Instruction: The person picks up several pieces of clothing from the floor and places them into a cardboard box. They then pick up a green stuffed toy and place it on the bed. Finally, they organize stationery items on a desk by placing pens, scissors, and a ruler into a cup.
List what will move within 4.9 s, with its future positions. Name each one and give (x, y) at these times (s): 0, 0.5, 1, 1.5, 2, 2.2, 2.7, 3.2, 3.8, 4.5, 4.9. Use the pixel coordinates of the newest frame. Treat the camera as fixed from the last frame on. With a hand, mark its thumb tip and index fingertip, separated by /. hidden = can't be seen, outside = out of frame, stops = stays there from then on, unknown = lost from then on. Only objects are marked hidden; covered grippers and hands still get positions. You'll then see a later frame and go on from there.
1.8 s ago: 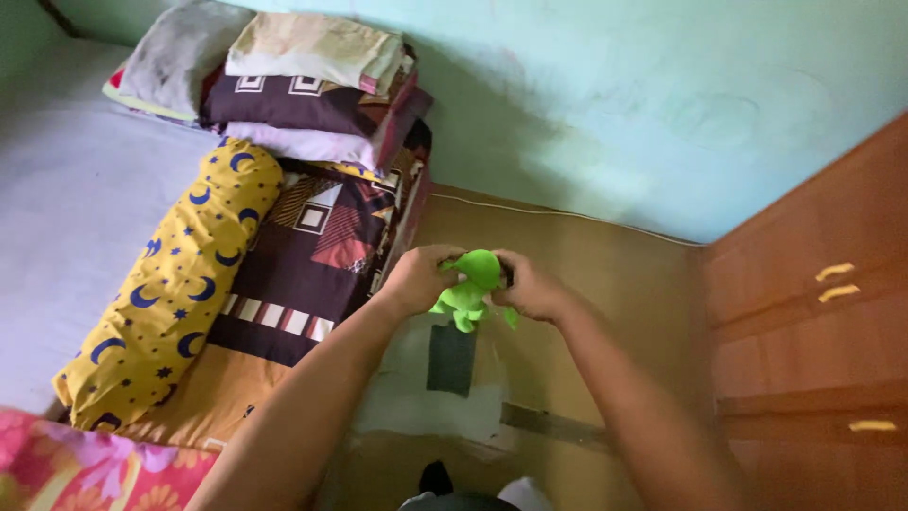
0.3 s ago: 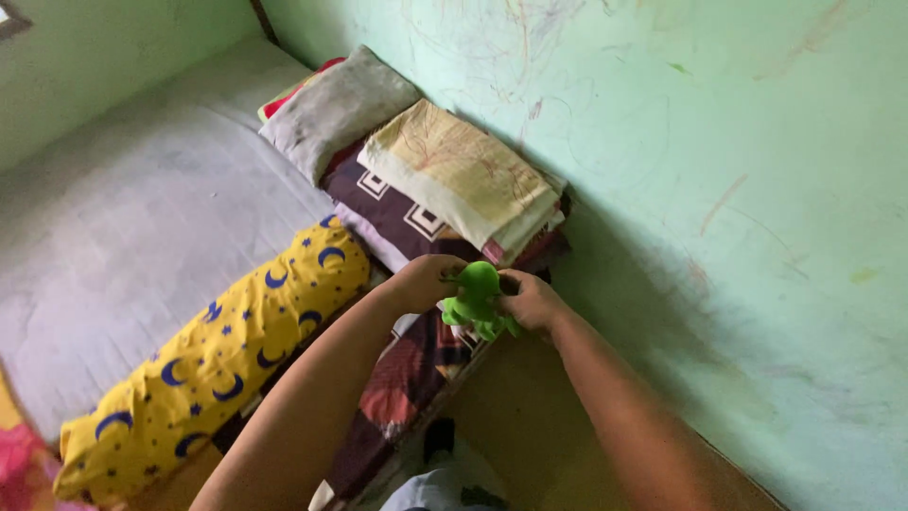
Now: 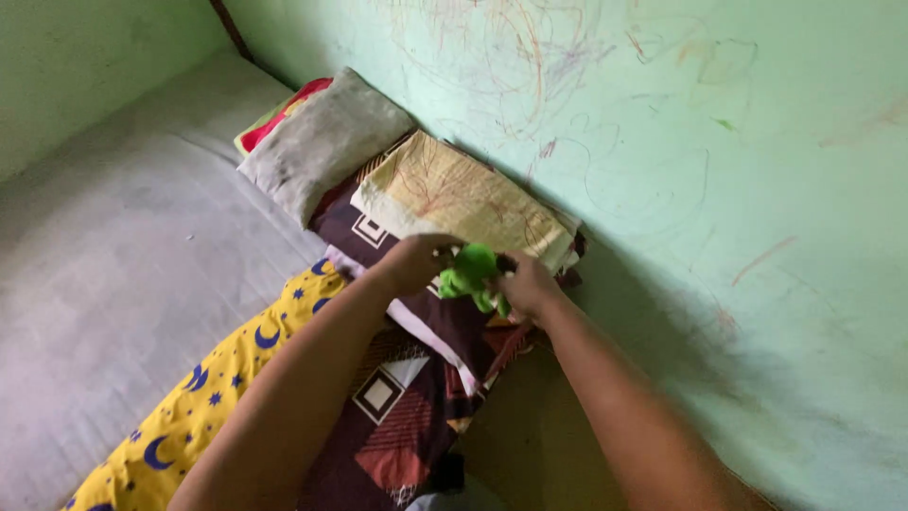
green stuffed toy: (472, 277) (403, 214) (418, 217) (418, 217) (418, 217) (418, 217) hidden hidden hidden hidden hidden
left hand: (454, 260)/(464, 245) (363, 230)/(377, 222) (362, 249)/(372, 233) (520, 279)/(517, 242) (727, 364)/(730, 314) (851, 417)/(849, 358) outside outside unknown
right hand: (492, 287)/(485, 266) (412, 254)/(409, 227) (418, 278)/(419, 261) (556, 285)/(571, 266) (788, 410)/(814, 396) outside outside outside unknown

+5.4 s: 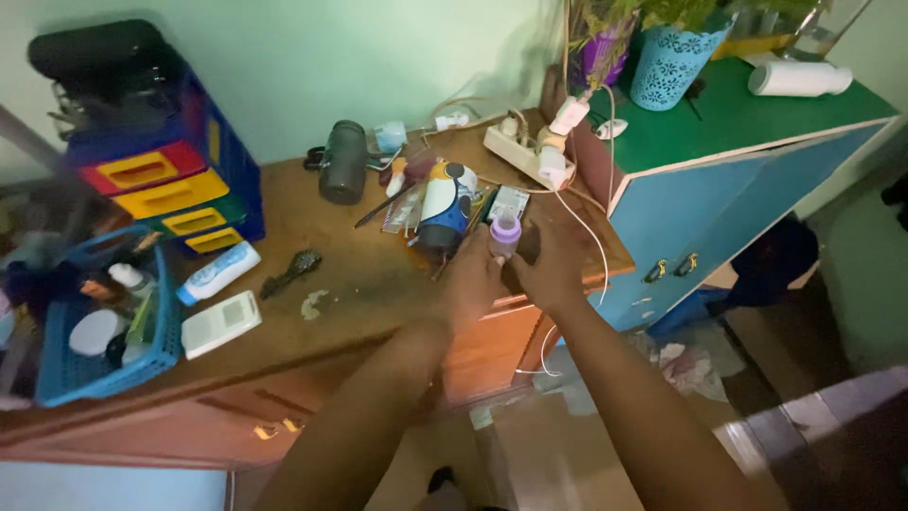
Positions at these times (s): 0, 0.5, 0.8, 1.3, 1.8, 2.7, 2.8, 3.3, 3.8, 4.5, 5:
baby bottle with purple collar: (505, 236) (541, 189) (610, 152) (674, 132) (648, 124) (633, 133) stops
blue, white and yellow cup: (444, 207) (444, 207) (444, 207) (444, 207) (444, 207) (439, 204) (438, 204) (435, 202) (397, 180) (348, 207) (319, 225)
left hand: (501, 257)/(488, 228) (531, 211)/(527, 179) (598, 170)/(590, 140) (672, 147)/(653, 117) (675, 129)/(646, 106) (475, 168)/(458, 152) (451, 177)/(440, 150) (451, 216)/(425, 186) (411, 218)/(368, 178) (369, 231)/(342, 204) (350, 250)/(291, 234)
right hand: (509, 254)/(524, 221) (544, 206)/(551, 179) (602, 171)/(627, 138) (666, 144)/(692, 118) (643, 137)/(661, 119) (493, 168)/(497, 141) (478, 176)/(480, 149) (443, 192)/(447, 189) (435, 190)/(435, 198) (390, 189)/(376, 194) (418, 189)/(418, 193)

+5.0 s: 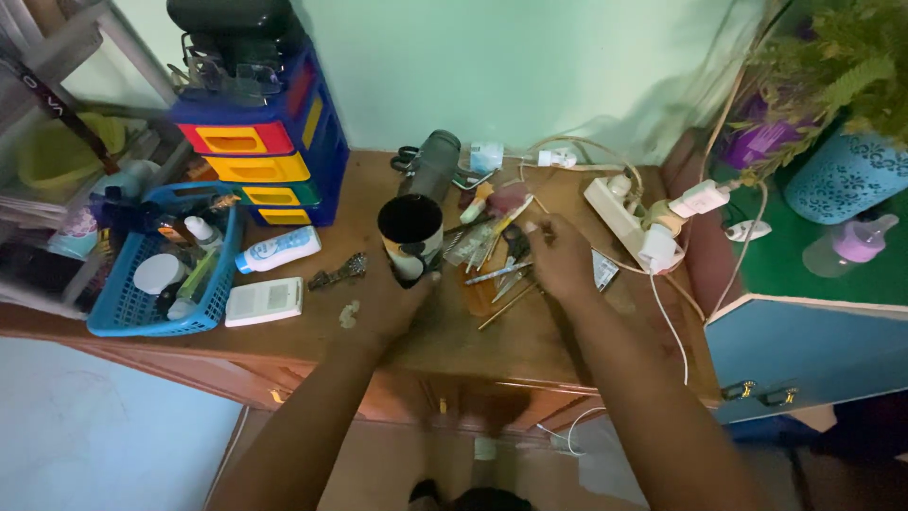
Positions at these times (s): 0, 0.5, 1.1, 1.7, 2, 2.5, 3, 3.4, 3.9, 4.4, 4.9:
blue, white and yellow cup: (411, 238) (392, 242) (390, 230) (399, 217) (408, 231) (397, 234) (390, 231) (393, 223) (395, 226) (389, 223) (401, 230)
short clear ruler: (468, 244) (468, 244) (484, 218) (507, 180) (469, 136) (416, 172) (384, 190) (362, 177) stops
left hand: (434, 267)/(384, 225) (411, 253)/(356, 201) (417, 268)/(389, 217) (431, 256)/(404, 206) (430, 261)/(410, 212) (417, 255)/(390, 241) (425, 260)/(388, 222) (416, 261)/(394, 217) (412, 271)/(390, 222) (413, 264)/(389, 222) (417, 272)/(404, 236)
right hand: (533, 222)/(530, 224) (506, 224)/(514, 221) (490, 234)/(499, 231) (522, 204)/(531, 196) (476, 156)/(472, 155) (426, 195)/(428, 187) (426, 190)/(425, 178) (487, 192)/(494, 189) (468, 233)/(461, 222) (483, 192)/(475, 176) (561, 48)/(561, 53)

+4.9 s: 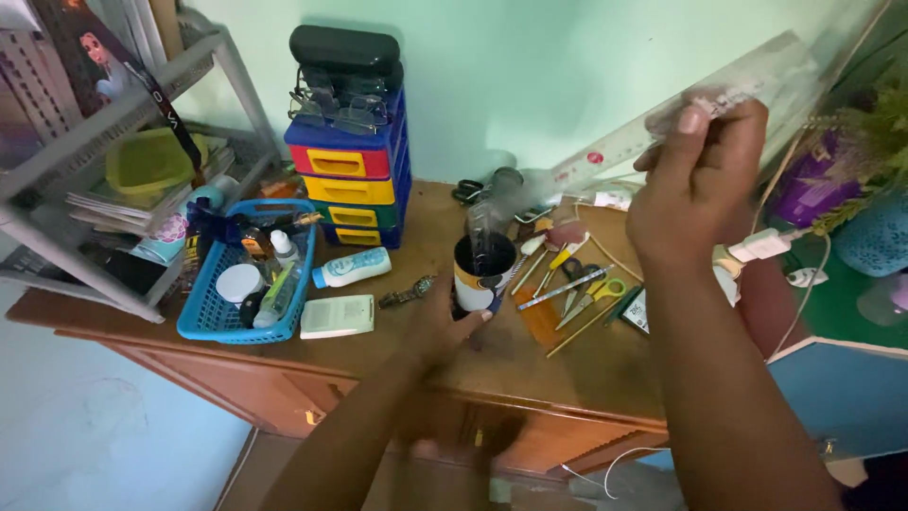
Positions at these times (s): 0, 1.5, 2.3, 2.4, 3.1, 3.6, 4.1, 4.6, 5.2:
blue, white and yellow cup: (482, 273) (478, 271) (474, 279) (473, 279) (464, 272) (463, 276) (455, 270) (467, 269) (468, 268)
long clear ruler: (664, 121) (446, 178) (425, 191) (433, 179) stops
blue and white pen: (562, 288) (562, 288) (562, 288) (562, 288) (562, 288) (562, 288) (532, 299) (563, 208) (486, 237)
left hand: (484, 314)/(467, 278) (486, 309)/(452, 258) (487, 315)/(452, 260) (484, 312)/(451, 265) (474, 301)/(443, 249) (480, 310)/(448, 275) (474, 300)/(446, 267) (477, 302)/(449, 254) (481, 304)/(457, 256)
right hand: (704, 112)/(691, 116) (474, 194)/(467, 167) (468, 205)/(450, 191) (461, 225)/(458, 184) (533, 222)/(523, 208) (572, 258)/(571, 248) (569, 297)/(560, 282) (628, 218)/(604, 202) (515, 205)/(511, 204)

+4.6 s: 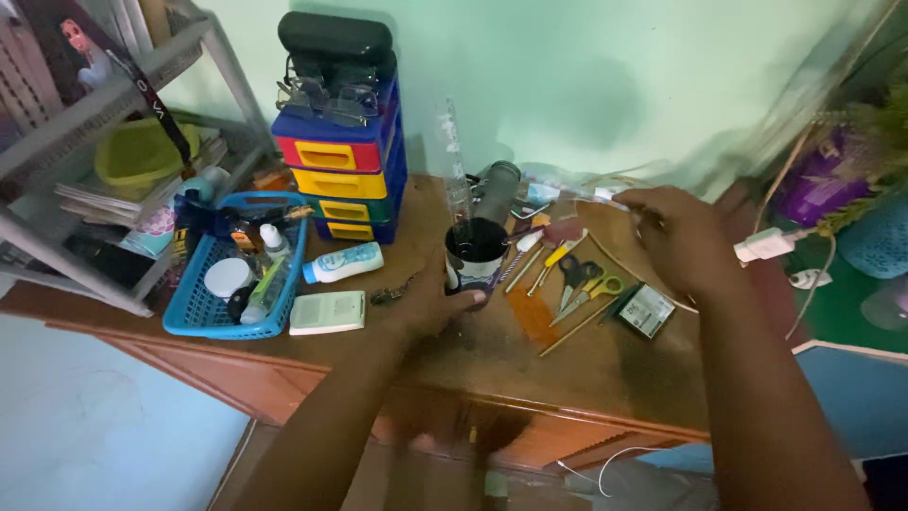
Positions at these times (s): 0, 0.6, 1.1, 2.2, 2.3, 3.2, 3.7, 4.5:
blue, white and yellow cup: (475, 257) (477, 257) (478, 249) (491, 244) (488, 247) stops
blue and white pen: (585, 196) (500, 224) (460, 233) stops
thin dark comb: (512, 264) (512, 264) (512, 264) (512, 264) (512, 264) (572, 210) (604, 181) (576, 172)
left hand: (485, 291)/(458, 242) (489, 293)/(465, 243) (496, 279)/(464, 241) (523, 271)/(477, 228) (516, 280)/(482, 236) (506, 282)/(465, 231) (506, 279)/(466, 228) (503, 276)/(481, 235)
right hand: (644, 210)/(619, 193) (529, 193)/(525, 192) (493, 196)/(503, 192) (589, 231)/(592, 224) (591, 233)/(593, 227) (525, 260)/(526, 262) (579, 189)/(591, 193) (551, 196)/(552, 170)

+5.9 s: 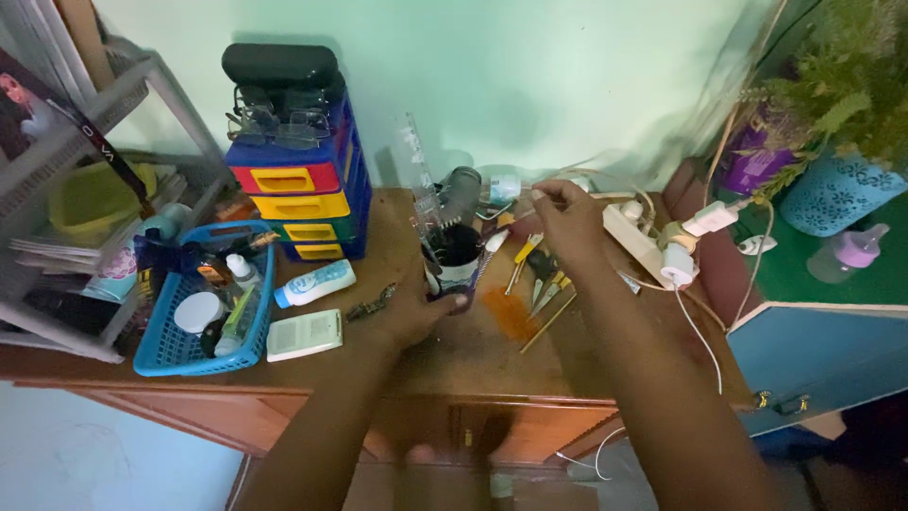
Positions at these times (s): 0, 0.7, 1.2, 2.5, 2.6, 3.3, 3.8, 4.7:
pink and translucent plastic packet: (525, 224) (525, 224) (531, 229) (493, 145) (490, 142) (406, 208) stops
right hand: (538, 193)/(536, 186) (487, 280)/(491, 267) (492, 252)/(513, 255) (498, 208)/(491, 187) (496, 209)/(487, 187) (432, 254)/(448, 235) (507, 214)/(504, 207) (522, 277)/(535, 263)

